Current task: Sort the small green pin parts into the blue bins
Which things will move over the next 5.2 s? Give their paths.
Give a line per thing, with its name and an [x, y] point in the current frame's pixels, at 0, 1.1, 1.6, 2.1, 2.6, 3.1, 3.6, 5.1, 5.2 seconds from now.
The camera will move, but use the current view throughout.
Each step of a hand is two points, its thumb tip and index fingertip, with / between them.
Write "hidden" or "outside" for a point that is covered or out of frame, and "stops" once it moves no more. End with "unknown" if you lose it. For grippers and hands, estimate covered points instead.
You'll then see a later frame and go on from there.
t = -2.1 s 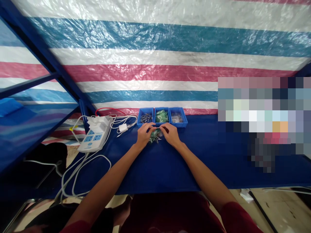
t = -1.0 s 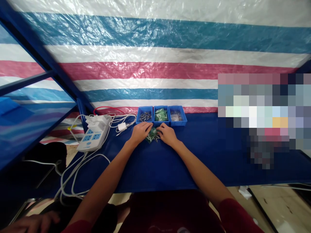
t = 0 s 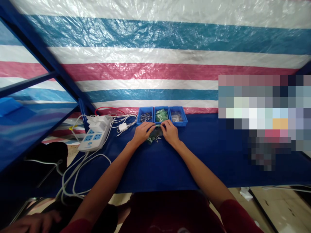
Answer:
right hand: [162, 126]/[160, 127] [162, 125]/[160, 124] [163, 126]/[158, 124] [163, 126]/[157, 122] [160, 126]/[161, 123] [162, 125]/[158, 125] [161, 126]/[159, 123] stops

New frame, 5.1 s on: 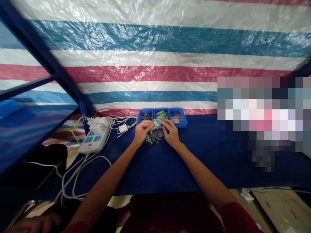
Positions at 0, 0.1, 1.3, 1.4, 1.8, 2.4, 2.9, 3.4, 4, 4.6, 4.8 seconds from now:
small bag of green parts: [156, 124] [156, 124] [157, 126] [157, 126] [156, 127] [157, 125] [158, 124] [157, 126] [162, 116] stops
left hand: [155, 125]/[153, 125] [154, 125]/[153, 124] [155, 129]/[157, 123] [157, 130]/[157, 123] [155, 126]/[155, 127] [156, 127]/[154, 123] [156, 129]/[156, 123] [153, 125]/[154, 128] [151, 123]/[153, 125] [155, 128]/[153, 130] [157, 136]/[153, 136]
right hand: [164, 126]/[158, 122] [163, 127]/[158, 123] [163, 126]/[159, 126] [163, 126]/[160, 126] [161, 128]/[159, 127] [160, 128]/[161, 130] [162, 127]/[159, 121] [161, 127]/[160, 128] [166, 114]/[165, 117] [163, 115]/[163, 115] [163, 129]/[165, 129]

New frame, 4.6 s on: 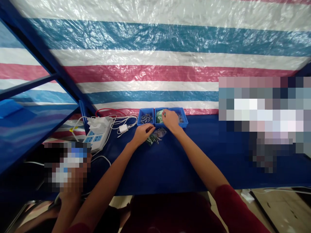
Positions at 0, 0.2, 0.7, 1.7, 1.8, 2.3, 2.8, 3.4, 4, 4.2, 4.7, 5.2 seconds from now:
small clear plastic bag: [161, 133] [161, 133] [160, 132] [158, 129] [157, 130] [159, 129] [159, 129] [158, 127] [160, 128] [159, 127] [159, 129] [175, 119]
left hand: [155, 128]/[154, 130] [157, 136]/[154, 136] [160, 140]/[156, 138] [155, 127]/[154, 129] [155, 126]/[154, 130] [156, 127]/[157, 126] [155, 126]/[156, 125] [155, 126]/[156, 128] [157, 128]/[155, 125] [157, 128]/[153, 121] [157, 128]/[157, 128] [151, 124]/[152, 124]
right hand: [164, 115]/[163, 115] [163, 129]/[166, 129] [163, 128]/[164, 129] [164, 130]/[158, 127] [162, 131]/[157, 128] [161, 128]/[160, 129] [162, 128]/[159, 129] [162, 129]/[158, 125] [163, 127]/[160, 125] [163, 129]/[159, 124] [161, 127]/[161, 130] [172, 122]/[170, 122]

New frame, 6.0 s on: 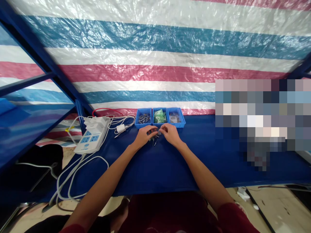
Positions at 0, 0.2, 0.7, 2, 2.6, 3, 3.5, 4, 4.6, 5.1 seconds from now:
left hand: [158, 132]/[158, 129] [158, 132]/[158, 130] [154, 129]/[154, 133] [155, 128]/[154, 125] [153, 126]/[152, 130] [146, 122]/[147, 126] [153, 132]/[152, 132] [156, 136]/[153, 137] [154, 129]/[155, 131] [155, 129]/[155, 129]
right hand: [161, 130]/[161, 131] [162, 127]/[162, 129] [158, 128]/[157, 130] [158, 130]/[156, 131] [158, 128]/[158, 131] [160, 127]/[158, 130] [157, 147]/[159, 139] [158, 136]/[161, 135] [158, 128]/[159, 130] [158, 128]/[159, 132]

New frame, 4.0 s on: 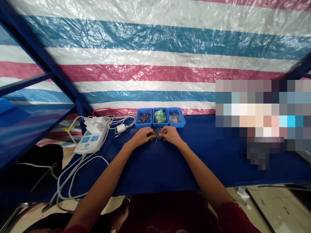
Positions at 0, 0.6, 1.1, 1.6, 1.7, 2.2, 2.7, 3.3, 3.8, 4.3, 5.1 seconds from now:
left hand: [156, 136]/[153, 137] [154, 129]/[155, 131] [155, 129]/[155, 129] [152, 125]/[149, 127] [152, 126]/[151, 128] [152, 126]/[155, 125] [155, 128]/[156, 126] [154, 127]/[153, 131] [154, 128]/[153, 129] [156, 131]/[155, 128] [150, 127]/[153, 125]
right hand: [158, 135]/[161, 135] [158, 128]/[159, 130] [158, 128]/[159, 131] [162, 124]/[160, 130] [161, 124]/[160, 130] [163, 124]/[161, 129] [158, 129]/[158, 132] [159, 128]/[158, 132] [162, 125]/[161, 130] [159, 128]/[159, 131] [160, 142]/[159, 142]

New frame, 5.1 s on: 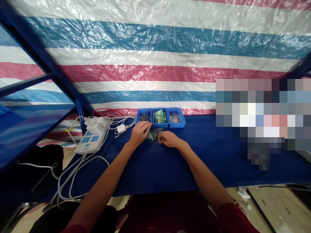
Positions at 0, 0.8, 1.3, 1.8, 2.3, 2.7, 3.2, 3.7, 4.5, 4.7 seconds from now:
left hand: [150, 127]/[153, 125] [155, 129]/[156, 128] [154, 127]/[152, 131] [155, 128]/[154, 129] [155, 129]/[155, 129] [155, 130]/[154, 128] [154, 128]/[154, 130] [155, 128]/[156, 128] [146, 121]/[148, 116] [148, 124]/[151, 122]
right hand: [160, 142]/[160, 142] [160, 127]/[159, 130] [158, 128]/[159, 132] [159, 128]/[158, 133] [164, 124]/[162, 128] [159, 128]/[159, 131] [158, 128]/[158, 132] [163, 124]/[162, 129] [161, 127]/[160, 130] [158, 135]/[156, 132]

